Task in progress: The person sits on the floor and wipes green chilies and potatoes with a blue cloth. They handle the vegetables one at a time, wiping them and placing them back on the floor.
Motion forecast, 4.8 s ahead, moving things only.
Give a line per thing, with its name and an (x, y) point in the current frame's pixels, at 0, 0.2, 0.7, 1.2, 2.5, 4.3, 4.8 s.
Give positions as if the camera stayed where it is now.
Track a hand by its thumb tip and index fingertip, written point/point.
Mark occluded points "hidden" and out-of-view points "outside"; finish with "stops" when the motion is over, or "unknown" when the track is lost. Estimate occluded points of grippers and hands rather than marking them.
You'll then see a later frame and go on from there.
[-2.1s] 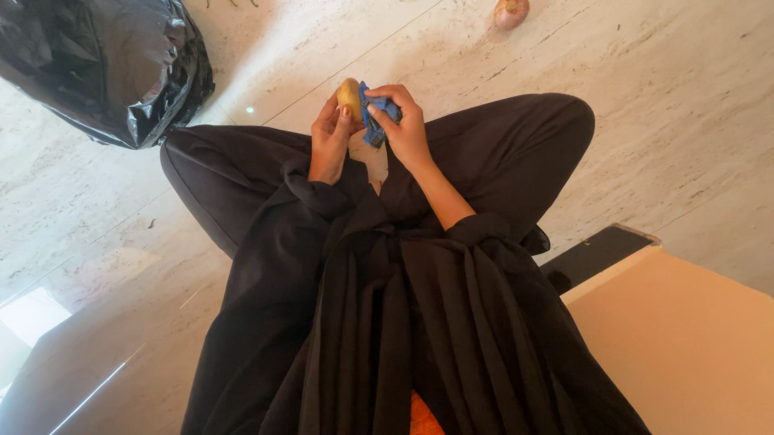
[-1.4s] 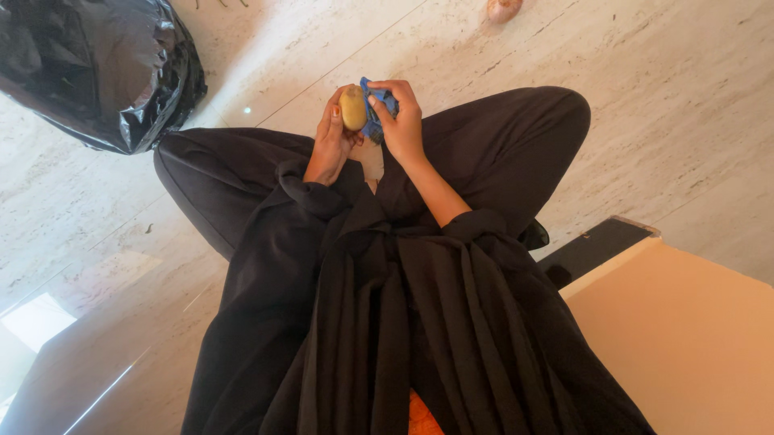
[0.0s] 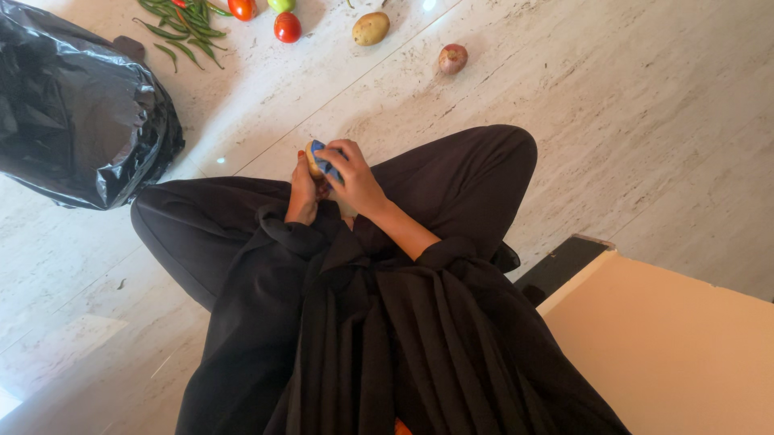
yellow potato: (312, 158) (314, 162) (322, 161) (308, 147) (374, 26) (412, 36) (412, 36)
blue cloth: (327, 163) (326, 164) (344, 161) (335, 165) hidden (338, 187) (337, 182)
left hand: (299, 151)/(321, 165) (299, 151)/(320, 169) (304, 152)/(323, 173) (296, 145)/(305, 146) (424, 4)/(412, 7) unknown
right hand: (324, 173)/(317, 154) (324, 175)/(315, 155) (336, 144)/(333, 141) (332, 154)/(337, 152) (315, 186)/(310, 184) (329, 179)/(330, 172) (328, 174)/(328, 169)

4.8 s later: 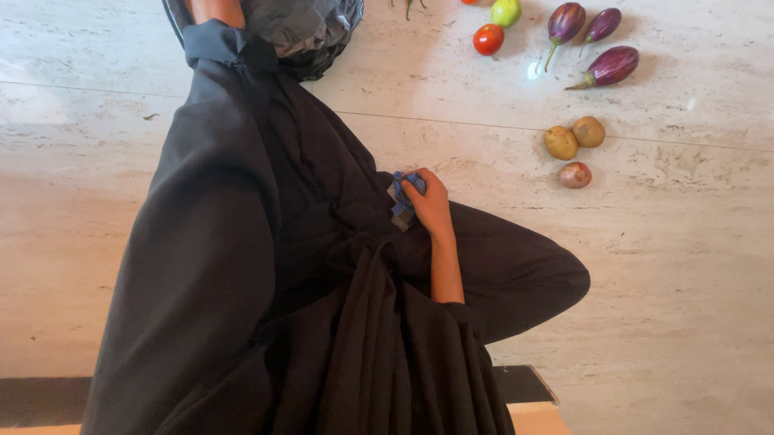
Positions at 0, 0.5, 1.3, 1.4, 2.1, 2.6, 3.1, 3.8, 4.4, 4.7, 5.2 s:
blue cloth: (405, 196) (413, 196) (418, 182) (440, 177) (436, 176) (429, 193) (437, 191) (439, 192) stops
green chili: hidden hidden (364, 77) (433, 168) (423, 157) (437, 160) (439, 161) (430, 163) (421, 162) stops
right hand: (404, 183)/(406, 177) (411, 184)/(413, 178) (424, 174)/(426, 162) (447, 169)/(450, 156) (429, 180)/(439, 165) (420, 184)/(427, 176) (430, 182)/(437, 177) (430, 182)/(437, 180) (430, 187)/(442, 182) (437, 183)/(445, 180) (438, 183)/(444, 182)

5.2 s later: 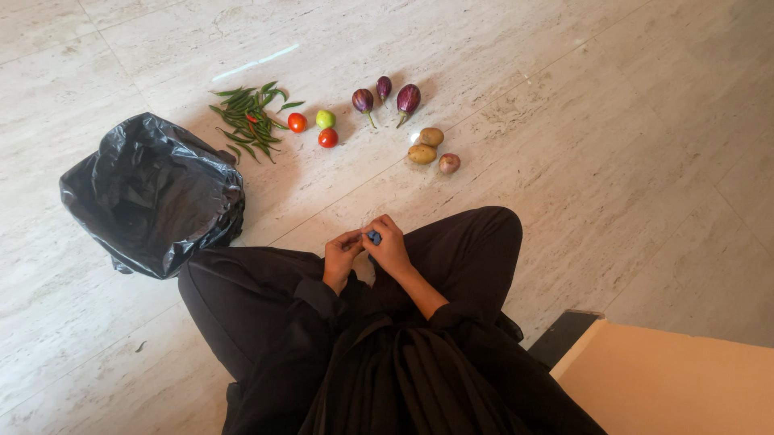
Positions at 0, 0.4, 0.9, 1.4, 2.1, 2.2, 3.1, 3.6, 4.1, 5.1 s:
blue cloth: (374, 237) (377, 237) (377, 238) (377, 234) (376, 236) (375, 239) (364, 240) (358, 244) (378, 234) (376, 236)
right hand: (365, 233)/(368, 229) (366, 232)/(369, 229) (365, 231)/(368, 229) (365, 228)/(369, 227) (364, 231)/(367, 230) (363, 232)/(366, 231) (353, 240)/(356, 235) (353, 246)/(356, 236) (371, 232)/(375, 226) (371, 230)/(370, 227)

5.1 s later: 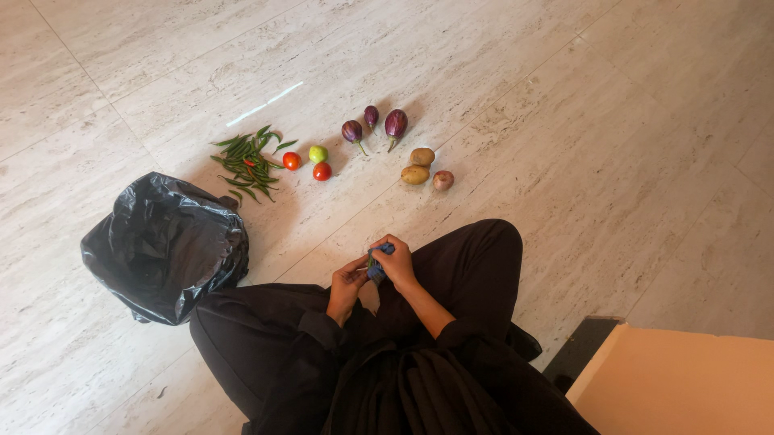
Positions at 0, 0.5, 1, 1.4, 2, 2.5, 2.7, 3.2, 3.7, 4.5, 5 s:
blue cloth: (379, 257) (369, 261) (379, 255) (370, 260) (365, 261) (369, 260) (377, 250) (374, 254) (375, 254) (360, 265) (363, 263)
green chili: (368, 261) (366, 263) (365, 266) (358, 268) (358, 268) (358, 267) (361, 268) (341, 265) (351, 259) (346, 262) (348, 266)
left hand: (369, 274)/(369, 256) (362, 274)/(363, 257) (367, 273)/(370, 259) (363, 269)/(366, 261) (360, 267)/(362, 257) (365, 270)/(367, 258) (368, 270)/(370, 262) (352, 261)/(343, 258) (352, 262)/(349, 259) (352, 260)/(356, 253) (355, 262)/(358, 257)
right hand: (373, 252)/(372, 249) (361, 264)/(364, 259) (371, 254)/(373, 249) (364, 263)/(365, 255) (362, 266)/(362, 254) (365, 263)/(366, 253) (372, 252)/(374, 241) (368, 257)/(369, 249) (367, 257)/(368, 250) (355, 266)/(357, 256) (358, 264)/(360, 253)

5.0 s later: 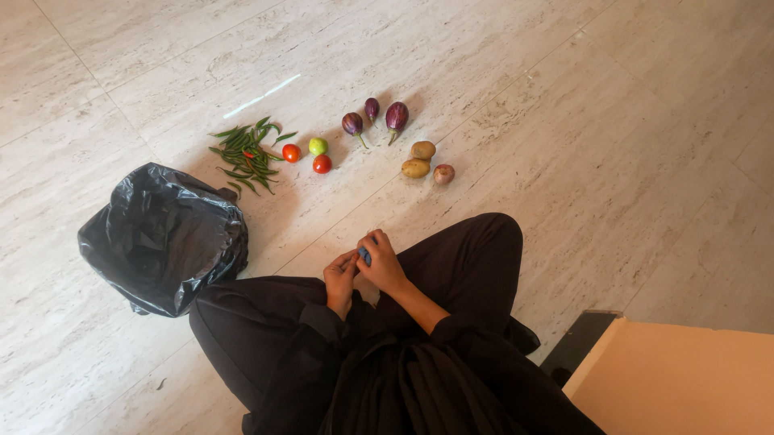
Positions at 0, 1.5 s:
right hand: (359, 257)/(361, 247) (360, 256)/(377, 227)

